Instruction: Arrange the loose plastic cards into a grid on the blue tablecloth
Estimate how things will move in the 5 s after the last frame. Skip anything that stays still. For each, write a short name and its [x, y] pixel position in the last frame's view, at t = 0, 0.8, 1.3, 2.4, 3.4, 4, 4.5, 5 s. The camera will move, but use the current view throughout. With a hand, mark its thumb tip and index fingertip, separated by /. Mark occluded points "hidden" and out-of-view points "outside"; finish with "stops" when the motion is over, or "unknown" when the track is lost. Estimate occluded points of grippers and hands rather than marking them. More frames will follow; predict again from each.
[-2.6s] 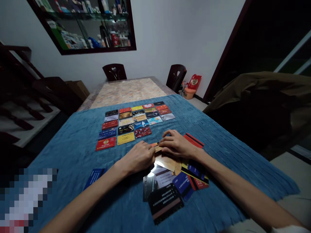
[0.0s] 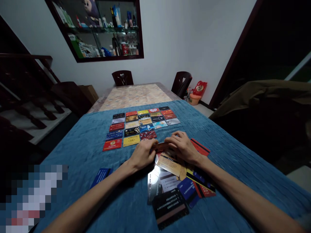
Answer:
peach-orange plastic card: [161, 146] [161, 141] [161, 139] [150, 129] [145, 120] stops
left hand: [153, 149]/[158, 146] [148, 145]/[156, 140] [151, 144]/[156, 138] [143, 136]/[146, 130] [140, 124]/[142, 123] stops
right hand: [169, 144]/[164, 142] [167, 144]/[163, 136] [168, 143]/[165, 136] [158, 134]/[155, 128] [151, 123]/[150, 122] stops

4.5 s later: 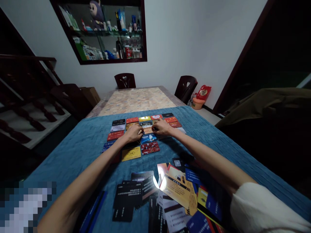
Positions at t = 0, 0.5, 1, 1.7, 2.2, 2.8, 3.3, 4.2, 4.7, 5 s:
blue card with white text: [193, 175] [193, 175] [193, 175] [193, 175] [193, 175] [186, 167] [183, 166] [184, 168] [184, 157] [183, 156]
left hand: [141, 134]/[144, 133] [142, 133]/[143, 133] [148, 134]/[149, 135] [178, 162]/[181, 161] [192, 181]/[193, 177] [183, 173]/[181, 168] [180, 173]/[178, 166] [182, 175]/[180, 171] [177, 158]/[180, 161] [173, 157]/[181, 157]
right hand: [154, 132]/[153, 131] [154, 131]/[152, 131] [162, 132]/[160, 132] [182, 146]/[181, 147] [188, 155]/[186, 156] [188, 170]/[184, 164] [189, 179]/[181, 165] [190, 181]/[184, 169] [191, 163]/[187, 162] [192, 160]/[189, 162]

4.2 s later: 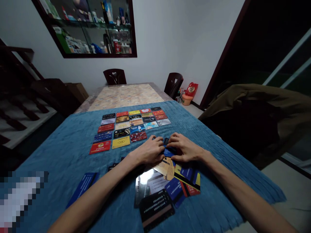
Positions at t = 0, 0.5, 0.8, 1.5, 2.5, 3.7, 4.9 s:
blue card with white text: [168, 152] [168, 144] [168, 142] [165, 139] [163, 141] [160, 137] [154, 139]
left hand: [164, 155]/[163, 153] [160, 143]/[163, 145] [157, 142]/[164, 142] [155, 140]/[163, 139] [160, 139]/[163, 138] [152, 141]/[156, 133] [146, 145]/[148, 136]
right hand: [170, 159]/[166, 151] [172, 146]/[169, 146] [173, 144]/[171, 146] [172, 139]/[170, 139] [164, 137]/[163, 137] [166, 139]/[161, 131] [160, 143]/[156, 133]

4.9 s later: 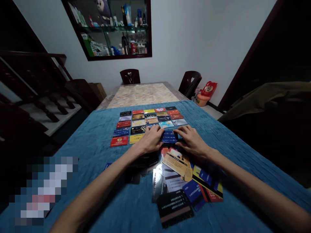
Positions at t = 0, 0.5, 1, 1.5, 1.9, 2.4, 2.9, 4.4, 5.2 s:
blue card with white text: [169, 137] [148, 133] [127, 131] [119, 131] [119, 131] [118, 132] [118, 132] stops
left hand: [162, 143]/[164, 134] [142, 139]/[145, 131] [121, 136]/[126, 128] [116, 137]/[119, 129] [116, 137]/[120, 129] [116, 137]/[120, 134] [116, 136]/[119, 135] [115, 135]/[117, 136] [130, 161]/[134, 159]
right hand: [176, 142]/[173, 132] [156, 139]/[153, 129] [136, 136]/[135, 127] [128, 135]/[128, 128] [127, 136]/[128, 130] [128, 136]/[127, 131] [129, 136]/[127, 132] [134, 135]/[133, 134] [141, 174]/[141, 160]

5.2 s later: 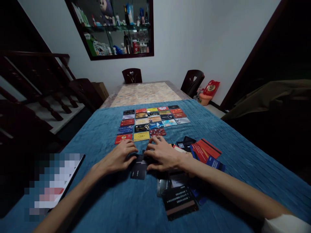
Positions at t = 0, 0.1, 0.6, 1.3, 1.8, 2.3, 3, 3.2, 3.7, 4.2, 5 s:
black card with white text: [141, 162] [141, 162] [142, 163] [142, 157] [143, 151] [144, 149] [143, 145] [142, 145] [142, 143] [142, 140] [134, 126]
left hand: [135, 157]/[139, 156] [135, 162]/[140, 159] [134, 171]/[141, 163] [136, 157]/[139, 159] [133, 153]/[140, 151] [135, 151]/[142, 146] [134, 147]/[140, 141] [133, 147]/[140, 141] [133, 146]/[138, 137] [134, 146]/[137, 136] [126, 132]/[131, 122]
right hand: [146, 170]/[145, 156] [147, 174]/[146, 159] [149, 173]/[148, 161] [148, 158]/[149, 158] [151, 149]/[147, 150] [152, 147]/[146, 144] [151, 144]/[147, 141] [151, 144]/[147, 140] [152, 143]/[146, 139] [151, 140]/[145, 135] [143, 130]/[138, 122]

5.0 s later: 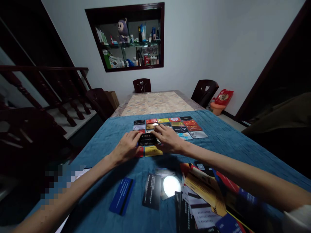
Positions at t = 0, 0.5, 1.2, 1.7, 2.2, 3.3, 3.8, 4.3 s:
black card with white text: [147, 139] [140, 125] [139, 121] [138, 121] [138, 121] [140, 122] stops
left hand: [138, 144]/[144, 135] [135, 131]/[139, 124] [133, 125]/[136, 123] [133, 125]/[136, 123] [134, 125]/[137, 124] [134, 123]/[136, 123] [138, 127]/[139, 130] [158, 143]/[160, 146]
right hand: [156, 143]/[151, 135] [148, 129]/[145, 123] [144, 122]/[142, 120] [144, 123]/[142, 121] [145, 123]/[142, 122] [148, 122]/[145, 121] [154, 125]/[153, 127] [170, 138]/[169, 139]

